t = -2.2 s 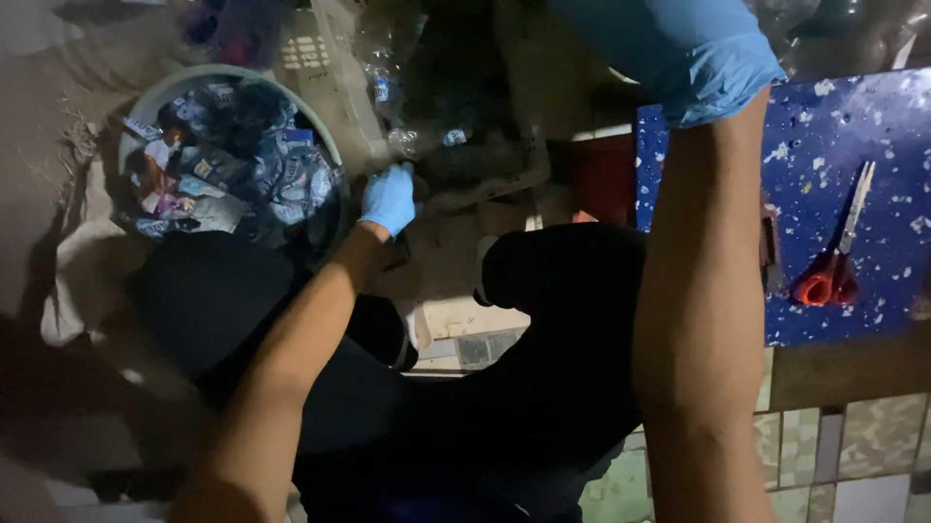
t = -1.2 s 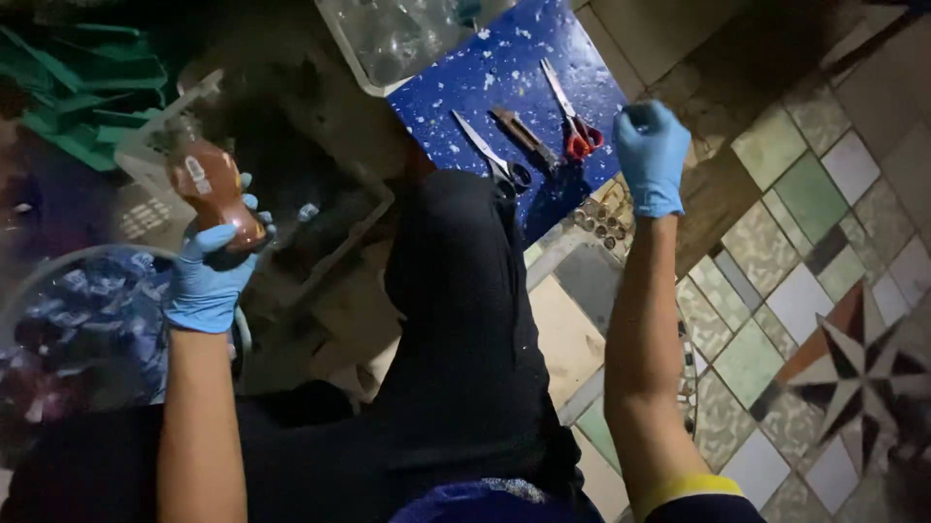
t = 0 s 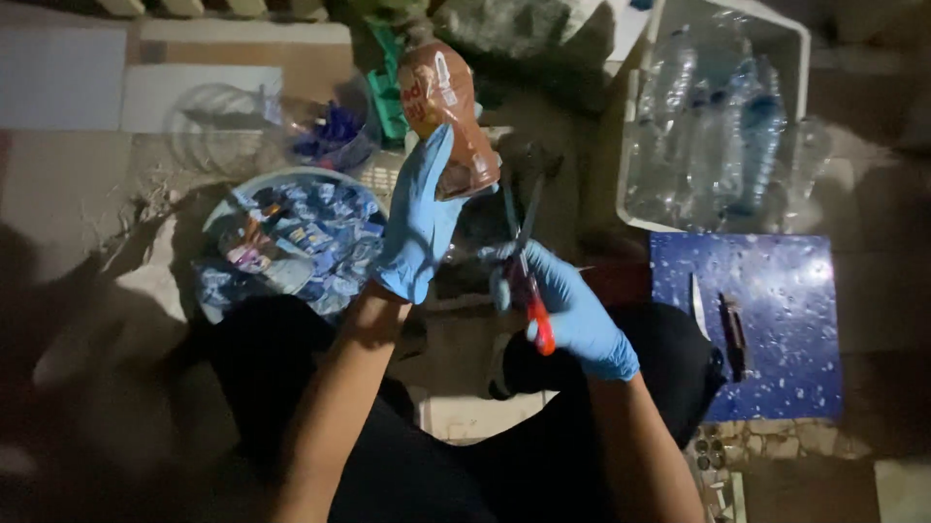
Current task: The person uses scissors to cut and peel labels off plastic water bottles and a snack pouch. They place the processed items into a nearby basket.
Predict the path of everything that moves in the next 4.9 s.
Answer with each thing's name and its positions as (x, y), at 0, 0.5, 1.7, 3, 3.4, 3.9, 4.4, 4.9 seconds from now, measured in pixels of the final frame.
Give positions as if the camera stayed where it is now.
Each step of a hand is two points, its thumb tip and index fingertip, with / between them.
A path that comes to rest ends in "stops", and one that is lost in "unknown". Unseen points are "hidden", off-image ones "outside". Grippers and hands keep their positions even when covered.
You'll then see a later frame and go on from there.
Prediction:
small plastic Good Day bottle: (445, 116) (408, 126) (416, 135) (402, 132) (433, 146) (471, 157) (492, 163) (463, 154)
red-handled scissors: (524, 264) (491, 280) (513, 279) (511, 280) (551, 268) (613, 267) (557, 267) (538, 270)
brown Good Day label: (445, 116) (408, 126) (416, 135) (402, 132) (433, 146) (471, 157) (492, 165) (463, 156)
left hand: (434, 141)/(447, 116) (402, 135)/(426, 110) (402, 139)/(422, 108) (404, 142)/(421, 124) (436, 160)/(461, 149) (482, 177)/(496, 148) (516, 183)/(517, 176) (463, 142)/(481, 150)
right hand: (524, 344)/(494, 257) (495, 349)/(465, 290) (539, 344)/(481, 303) (537, 335)/(481, 308) (530, 296)/(513, 264) (537, 265)/(574, 233) (530, 267)/(542, 235) (509, 314)/(509, 292)

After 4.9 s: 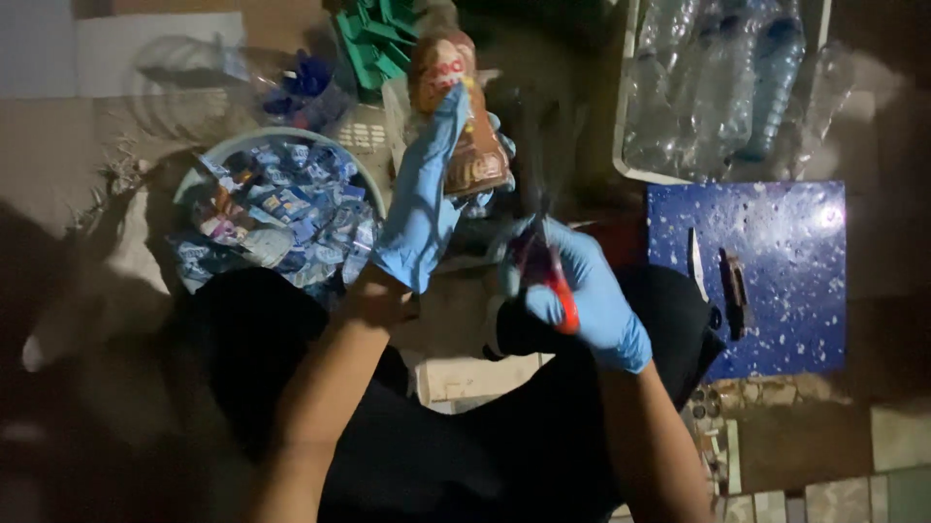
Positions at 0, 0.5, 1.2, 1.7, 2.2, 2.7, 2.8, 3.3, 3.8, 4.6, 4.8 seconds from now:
small plastic Good Day bottle: (457, 105) (396, 84) (398, 86) (385, 85) (382, 90) (384, 89) (396, 91) (438, 99) (404, 89) (444, 97) (432, 103)
red-handled scissors: (544, 244) (496, 273) (499, 273) (504, 273) (502, 280) (506, 276) (508, 276) (555, 242) (508, 277) (640, 207) (731, 158)
brown Good Day label: (457, 108) (396, 84) (398, 86) (385, 85) (382, 90) (384, 89) (396, 91) (438, 99) (404, 89) (444, 101) (432, 103)
left hand: (454, 90)/(479, 98) (368, 92)/(420, 68) (370, 93)/(413, 65) (415, 133)/(373, 70) (364, 93)/(394, 59) (383, 104)/(402, 73) (389, 109)/(412, 78) (418, 117)/(447, 94) (399, 130)/(394, 80) (449, 150)/(464, 113) (448, 146)/(466, 109)
right hand: (510, 296)/(511, 267) (497, 352)/(475, 308) (493, 350)/(478, 306) (506, 355)/(487, 312) (502, 364)/(479, 312) (512, 359)/(479, 312) (509, 358)/(481, 313) (537, 306)/(490, 258) (519, 362)/(490, 314) (565, 295)/(587, 233) (695, 202)/(732, 180)

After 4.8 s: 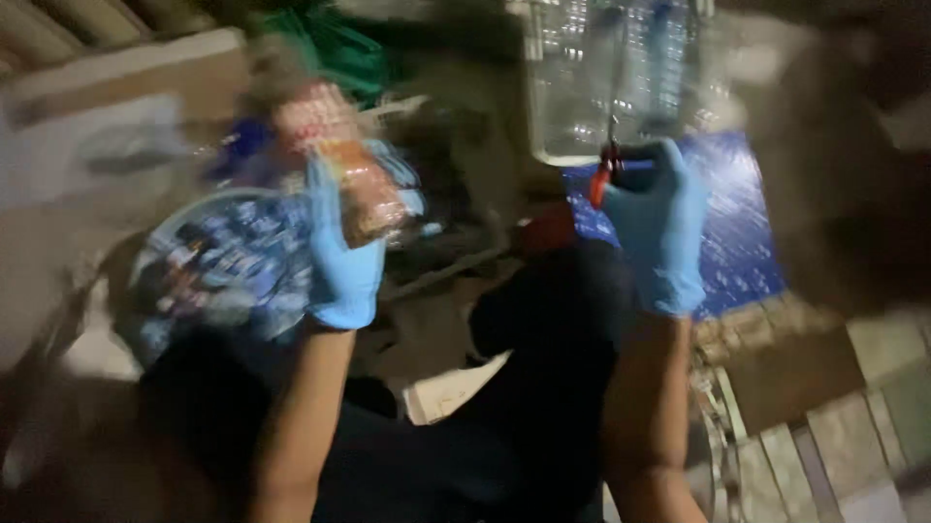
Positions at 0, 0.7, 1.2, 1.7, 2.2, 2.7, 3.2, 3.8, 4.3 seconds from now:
small plastic Good Day bottle: (332, 150) (379, 165) (323, 205) (193, 91) (342, 157) (362, 205) (341, 200) (351, 197) (333, 193)
red-handled scissors: (611, 138) (701, 261) (708, 249) stops
brown Good Day label: (332, 150) (379, 165) (325, 210) (193, 91) (342, 157) (362, 205) (341, 200) (351, 197) (334, 196)
left hand: (357, 183)/(363, 148) (417, 199)/(395, 176) (357, 248)/(369, 191) (220, 124)/(259, 97) (342, 155)/(351, 141) (362, 176)/(381, 183) (325, 210)/(343, 187) (365, 210)/(353, 193) (355, 237)/(335, 197)
right hand: (592, 183)/(616, 157) (710, 270)/(713, 275) (554, 258)/(551, 217) (296, 214)/(274, 200) (348, 231)/(347, 197) (368, 229)/(370, 222) (348, 253)/(351, 227) (358, 221)/(367, 218) (372, 210)/(369, 204)

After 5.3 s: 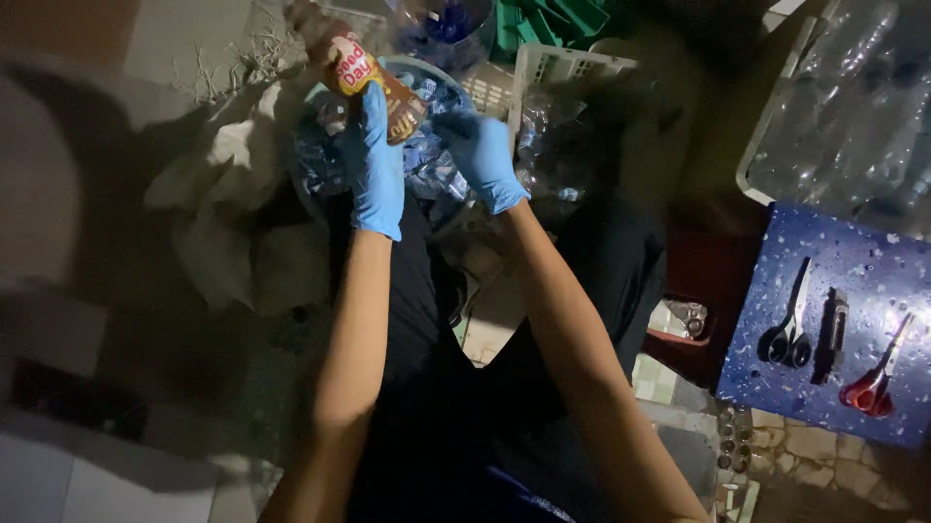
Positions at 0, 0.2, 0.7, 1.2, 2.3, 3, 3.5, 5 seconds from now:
small plastic Good Day bottle: (361, 76) (371, 76) (423, 78) (481, 101) (522, 139) (511, 143) (534, 160) (545, 170)
brown Good Day label: (361, 76) (371, 76) (423, 78) (481, 101) (522, 139) (511, 143) (547, 149) (577, 155)
left hand: (371, 96)/(384, 78) (378, 97)/(389, 69) (438, 108)/(432, 96) (446, 146)/(475, 122) (546, 162)/(542, 141) (553, 179)/(541, 160) (528, 189)/(531, 186) (534, 199)/(539, 180)
right hand: (445, 136)/(439, 122) (434, 135)/(438, 119) (502, 127)/(505, 113) (522, 180)/(523, 168) (550, 171)/(554, 173) (531, 173)/(535, 174) (578, 145)/(584, 146) (627, 133)/(625, 144)

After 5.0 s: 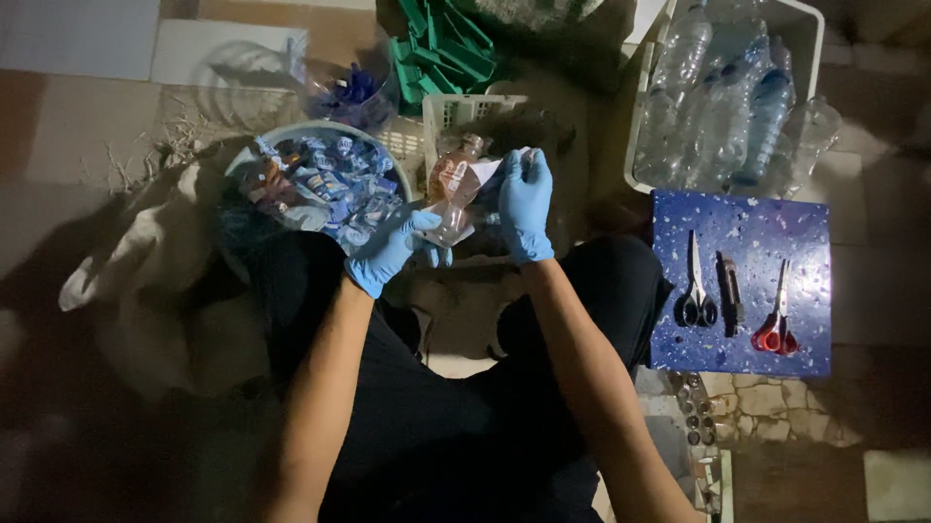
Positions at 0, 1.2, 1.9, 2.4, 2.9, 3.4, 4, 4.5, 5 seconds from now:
small plastic Good Day bottle: (452, 192) (444, 187) (441, 181) (442, 181) (438, 181) (438, 176) (422, 179) (353, 163) (309, 163)
brown Good Day label: (477, 176) (459, 180) (451, 172) (452, 173) (473, 164) (480, 168) (492, 164) (459, 173) (361, 125)
left hand: (448, 217)/(451, 202) (450, 211)/(430, 183) (442, 196)/(444, 193) (445, 197)/(437, 181) (420, 186)/(429, 179) (442, 199)/(413, 169) (444, 200)/(414, 173) (386, 177)/(360, 175) (331, 168)/(312, 166)
right hand: (511, 151)/(514, 160) (484, 154)/(480, 168) (457, 163)/(475, 150) (472, 166)/(485, 156) (463, 157)/(476, 151) (462, 181)/(466, 186) (458, 182)/(463, 182) (452, 168)/(458, 176) (362, 136)/(366, 127)

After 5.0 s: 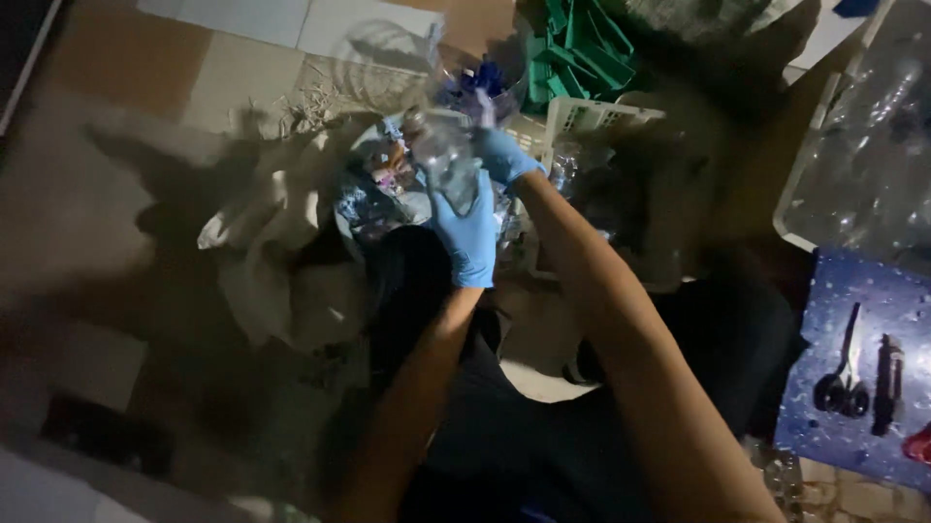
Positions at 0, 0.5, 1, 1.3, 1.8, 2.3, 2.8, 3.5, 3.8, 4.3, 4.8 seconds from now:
small plastic Good Day bottle: (444, 157) (442, 155) (521, 191) (554, 169) (630, 153) (817, 64) outside hidden hidden hidden hidden
brown Good Day label: (484, 113) (473, 141) (459, 175) stops
left hand: (467, 167)/(444, 160) (481, 139)/(432, 162) (557, 190)/(510, 182) (590, 198)/(566, 177) (650, 205)/(630, 179) (815, 113)/(796, 67) outside (854, 10)/(832, 1) (761, 58)/(750, 59) (651, 156)/(652, 126) (649, 146)/(646, 131)
right hand: (482, 124)/(487, 115) (445, 102)/(449, 83) (529, 78)/(550, 70) (553, 89)/(574, 95) (706, 186)/(692, 176) outside/(923, 122) outside outside outside outside outside

